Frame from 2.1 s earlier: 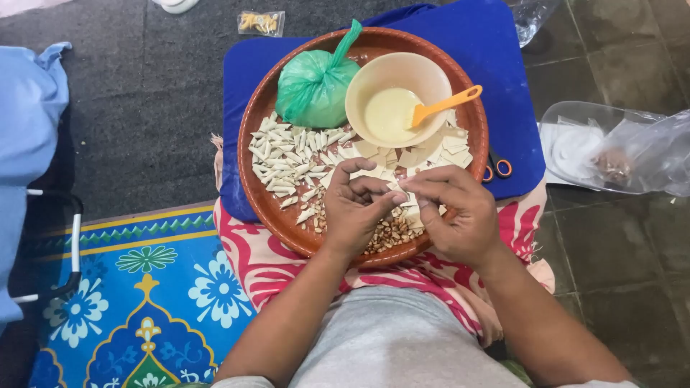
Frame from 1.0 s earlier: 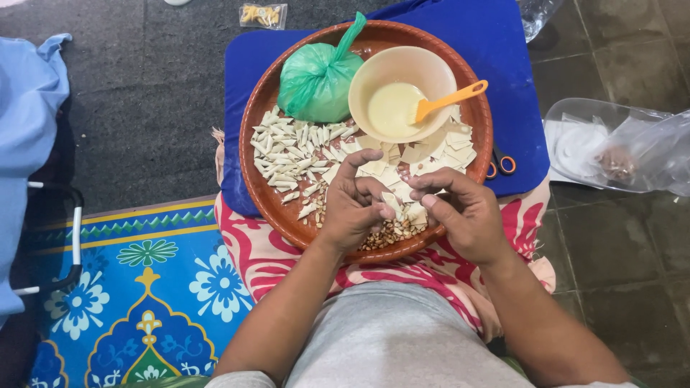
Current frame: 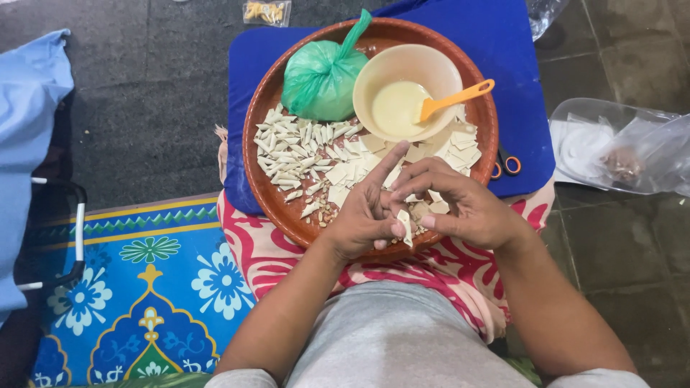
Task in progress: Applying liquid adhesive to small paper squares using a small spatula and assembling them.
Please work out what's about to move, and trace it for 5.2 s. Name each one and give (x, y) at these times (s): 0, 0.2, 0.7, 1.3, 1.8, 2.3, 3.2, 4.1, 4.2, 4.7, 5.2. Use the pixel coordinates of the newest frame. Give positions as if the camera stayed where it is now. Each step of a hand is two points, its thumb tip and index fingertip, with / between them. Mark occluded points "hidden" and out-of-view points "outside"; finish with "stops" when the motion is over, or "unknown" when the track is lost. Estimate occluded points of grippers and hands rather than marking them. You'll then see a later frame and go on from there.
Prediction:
cream square rolled into a cone: (405, 226) (403, 218) (377, 213) (340, 201) hidden hidden hidden hidden hidden hidden hidden
left hand: (402, 232)/(400, 144) (396, 223)/(386, 140) (369, 216)/(358, 143) (341, 208)/(317, 138) (287, 195)/(286, 156) (293, 203)/(302, 182) (344, 211)/(348, 196) (348, 214)/(347, 206) (348, 215)/(347, 207) (345, 215)/(344, 207) (362, 219)/(363, 209)
right hand: (423, 224)/(394, 195) (429, 210)/(403, 181) (451, 193)/(440, 173) (468, 186)/(458, 169) (461, 183)/(453, 172) (448, 188)/(442, 178) (486, 155)/(498, 161) (437, 161)/(438, 141) (439, 168)/(438, 144) (455, 168)/(454, 153) (444, 162)/(441, 151)

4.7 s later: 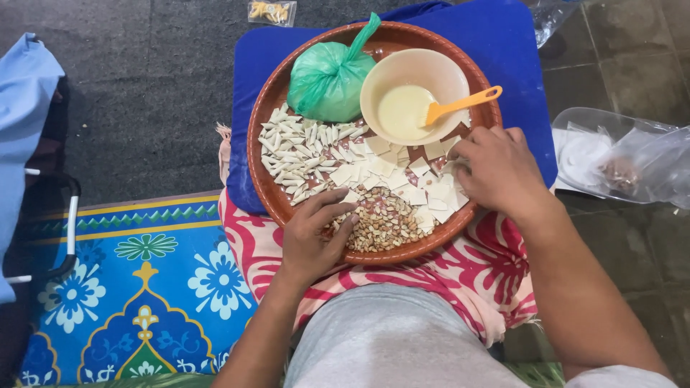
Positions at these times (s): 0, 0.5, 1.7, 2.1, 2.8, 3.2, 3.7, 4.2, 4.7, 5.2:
small cream square: hidden (445, 160) (449, 166) (444, 175) (430, 185) (415, 170) (391, 167) (392, 170) (395, 173) (398, 176)
left hand: (354, 217)/(353, 209) (371, 221)/(372, 211) (445, 174)/(442, 170) (431, 178)/(432, 170) (414, 180)/(422, 172) (403, 177)/(409, 169) (379, 177)/(383, 174) (382, 178)/(385, 176) (384, 179)/(388, 178) (389, 180)/(394, 179)
right hand: (461, 172)/(460, 157) (451, 165)/(448, 155) (459, 168)/(464, 159) (452, 174)/(450, 170) (437, 176)/(434, 173) (456, 152)/(456, 149) (462, 152)/(467, 133) (469, 144)/(474, 137) (462, 156)/(465, 137) (477, 147)/(473, 133)

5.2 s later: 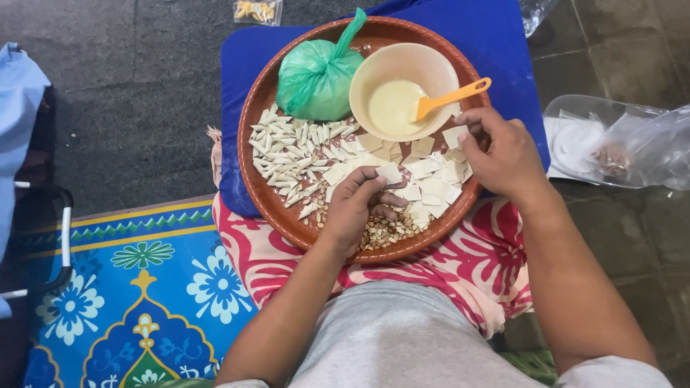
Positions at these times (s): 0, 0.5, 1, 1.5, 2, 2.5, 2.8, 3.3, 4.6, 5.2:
small cream square: (388, 174) (406, 173) hidden hidden hidden hidden hidden hidden hidden hidden
small cream square: (455, 137) (461, 142) (452, 158) (426, 170) (410, 171) (328, 190) (328, 189) (336, 190) (343, 197) (342, 204)
left hand: (379, 178)/(384, 177) (396, 179)/(397, 171) (443, 161)/(442, 162) (423, 174)/(420, 173) (405, 175)/(408, 173) (318, 170)/(333, 164) (316, 171)/(331, 165) (325, 172)/(339, 165) (334, 181)/(345, 174) (337, 189)/(346, 179)
right hand: (466, 142)/(462, 129) (471, 144)/(471, 131) (462, 150)/(461, 146) (436, 161)/(437, 156) (417, 159)/(423, 155) (390, 220)/(385, 215) (391, 227)/(387, 215) (387, 231)/(380, 218) (391, 217)/(398, 203) (404, 212)/(404, 203)

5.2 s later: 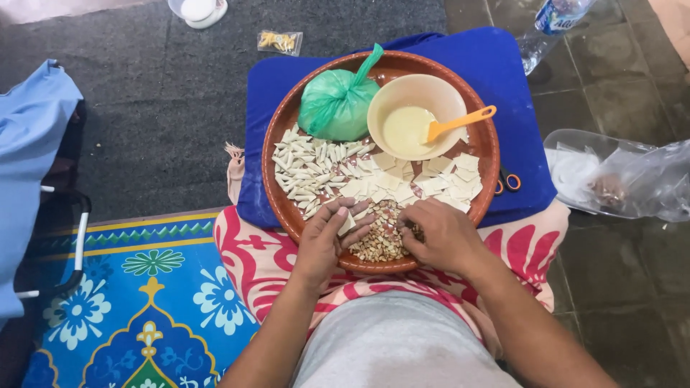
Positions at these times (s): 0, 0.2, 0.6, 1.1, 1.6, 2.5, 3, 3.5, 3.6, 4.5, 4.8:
small cream square: (346, 223) (345, 225) (350, 230) (354, 231) (358, 231) (365, 226) (368, 223) (372, 221) (372, 222) (380, 221) (381, 222)
left hand: (342, 209)/(351, 200) (341, 212)/(350, 203) (345, 215)/(353, 207) (349, 218)/(358, 209) (356, 217)/(361, 209) (363, 211)/(369, 204) (364, 206)/(373, 201) (365, 206)/(377, 201) (364, 207)/(377, 201) (343, 206)/(379, 198) (339, 206)/(378, 196)
right hand: (405, 233)/(405, 225) (409, 229)/(405, 219) (406, 225)/(405, 218) (410, 234)/(406, 222) (412, 235)/(407, 223) (420, 238)/(416, 228) (414, 219)/(412, 211) (413, 218)/(407, 213) (413, 216)/(408, 210) (387, 229)/(383, 223) (393, 224)/(386, 217)

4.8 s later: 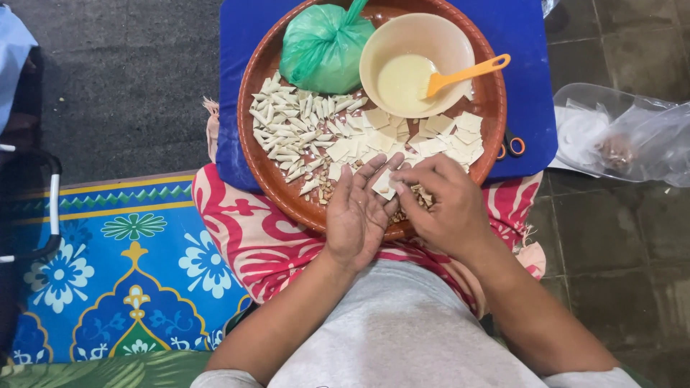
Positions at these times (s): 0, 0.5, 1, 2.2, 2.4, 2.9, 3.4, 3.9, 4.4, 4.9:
orange plastic spatula: (464, 74) (464, 74) (464, 74) (464, 74) (468, 71) (454, 79) (469, 70) (462, 85) (469, 89) (479, 82)
small cream square: (386, 184) (386, 190) (392, 185) (375, 166) (379, 162) (378, 138) (397, 91) (399, 98) (398, 93) (395, 84)
small peanut piece: (386, 185) hidden hidden (374, 168) (378, 163) (377, 140) (394, 92) hidden hidden hidden
left hand: (339, 165)/(383, 155) (344, 170)/(385, 161) (347, 171)/(387, 163) (349, 164)/(368, 143) (353, 157)/(371, 140) (351, 127)/(369, 115) (386, 101)/(384, 72) (390, 97)/(382, 78) (382, 86)/(384, 70) (396, 89)/(383, 65)
right hand: (400, 187)/(392, 179) (390, 197)/(388, 186) (392, 196)/(393, 186) (482, 98)/(553, 62) (482, 66)/(488, 54) (464, 72)/(455, 65) (488, 75)/(473, 61) (466, 91)/(458, 78) (477, 98)/(470, 82) (487, 94)/(480, 77)

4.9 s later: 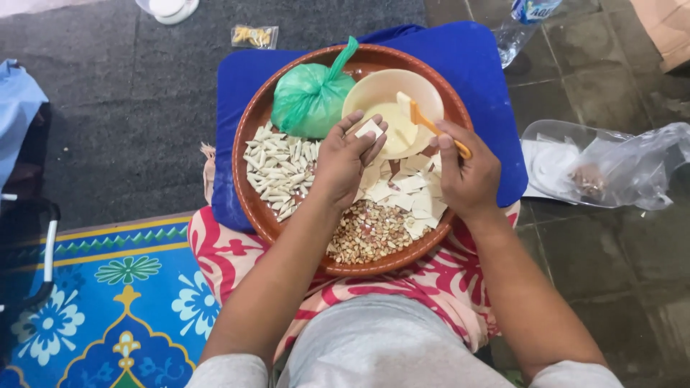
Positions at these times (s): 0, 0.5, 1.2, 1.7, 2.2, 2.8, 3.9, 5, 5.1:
orange plastic spatula: (434, 127) (435, 129) (434, 129) (435, 121) (435, 121) (435, 121) (434, 113) (416, 132) (410, 131)
small cream square: (369, 131) (372, 130) (376, 135) (395, 152) (398, 155) (385, 145) (370, 114) stops
left hand: (370, 135)/(358, 116) (372, 137)/(361, 114) (373, 143)/(363, 109) (389, 160)/(388, 110) (395, 161)/(390, 157) (380, 148)/(378, 150) (365, 119)/(362, 121) stops
right hand: (442, 136)/(436, 123) (443, 137)/(437, 124) (439, 124)/(444, 116) (398, 158)/(403, 146) (403, 159)/(405, 155) (447, 126)/(485, 112) (442, 117)/(434, 111) (418, 138)/(413, 133) (413, 136)/(406, 131)

